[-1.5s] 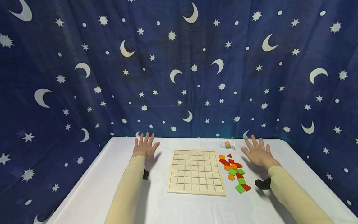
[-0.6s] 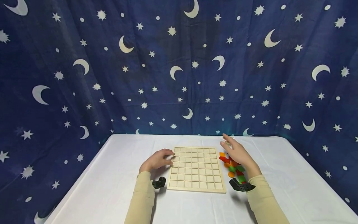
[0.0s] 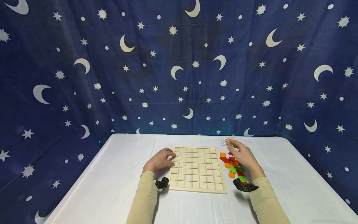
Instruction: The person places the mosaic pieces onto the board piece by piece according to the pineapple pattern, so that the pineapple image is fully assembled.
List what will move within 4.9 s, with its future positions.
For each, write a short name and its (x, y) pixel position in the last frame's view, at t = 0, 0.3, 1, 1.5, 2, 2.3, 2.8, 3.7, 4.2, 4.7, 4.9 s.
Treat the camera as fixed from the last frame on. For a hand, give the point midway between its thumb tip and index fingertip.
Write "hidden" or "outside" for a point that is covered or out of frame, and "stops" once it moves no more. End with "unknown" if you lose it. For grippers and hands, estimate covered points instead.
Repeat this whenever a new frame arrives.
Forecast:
red triangle mosaic piece: (230, 154) (230, 154) (230, 154) (230, 154) (230, 154) (230, 154) (229, 153) (209, 151) (195, 153) stops
right hand: (231, 143) (233, 146) (235, 147) (235, 148) (235, 155) (234, 155) (232, 154) (210, 152) (196, 154) stops

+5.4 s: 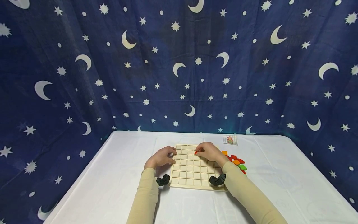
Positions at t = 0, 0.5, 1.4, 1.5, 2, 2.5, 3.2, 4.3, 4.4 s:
orange square mosaic piece: (224, 152) (224, 152) (224, 152) (224, 152) (224, 153) (224, 153) (224, 153) (222, 149) (218, 150)
right hand: (198, 154) (197, 154) (225, 152) (225, 153) (225, 153) (226, 154) (227, 155) (222, 150) (218, 151)

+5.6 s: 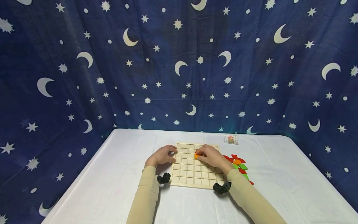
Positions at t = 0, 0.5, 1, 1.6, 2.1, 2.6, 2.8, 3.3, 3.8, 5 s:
red quarter-circle mosaic piece: (226, 157) (226, 157) (226, 157) (226, 157) (226, 156) (225, 155) (225, 154) (224, 155) (225, 153) (204, 156)
right hand: (199, 157) (199, 156) (221, 147) (228, 155) (227, 159) (227, 156) (227, 156) (226, 157) (227, 155) (205, 158)

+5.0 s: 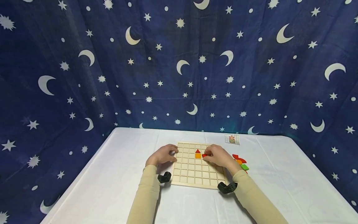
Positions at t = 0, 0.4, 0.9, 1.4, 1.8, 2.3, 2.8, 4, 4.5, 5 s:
red quarter-circle mosaic piece: (235, 156) (235, 156) (235, 156) (235, 156) (235, 156) (233, 156) (231, 155) (197, 154) (192, 154) (192, 154)
right hand: (206, 158) (206, 158) (208, 156) (231, 154) (239, 157) (236, 158) (233, 157) (198, 156) (193, 157) (192, 155)

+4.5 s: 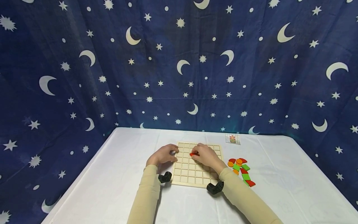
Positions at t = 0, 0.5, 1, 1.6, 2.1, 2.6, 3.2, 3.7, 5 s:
orange round mosaic piece: (239, 161) (239, 161) (239, 161) (239, 161) (239, 161) (240, 161) (225, 152) (202, 158) (199, 161)
right hand: (193, 157) (193, 155) (193, 156) (224, 149) (239, 162) (241, 163) (225, 153) (202, 159) (210, 157)

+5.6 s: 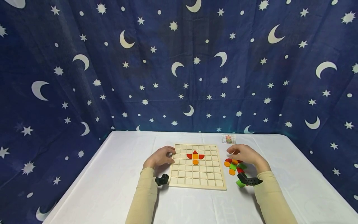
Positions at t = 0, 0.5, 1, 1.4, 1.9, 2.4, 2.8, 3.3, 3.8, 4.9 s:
red quarter-circle mosaic piece: (229, 161) (228, 159) (227, 157) (218, 155) (202, 160) stops
right hand: (230, 156) (230, 162) (228, 160) (218, 159) (203, 163) (202, 164) (203, 164) (213, 157) (236, 152) (239, 162)

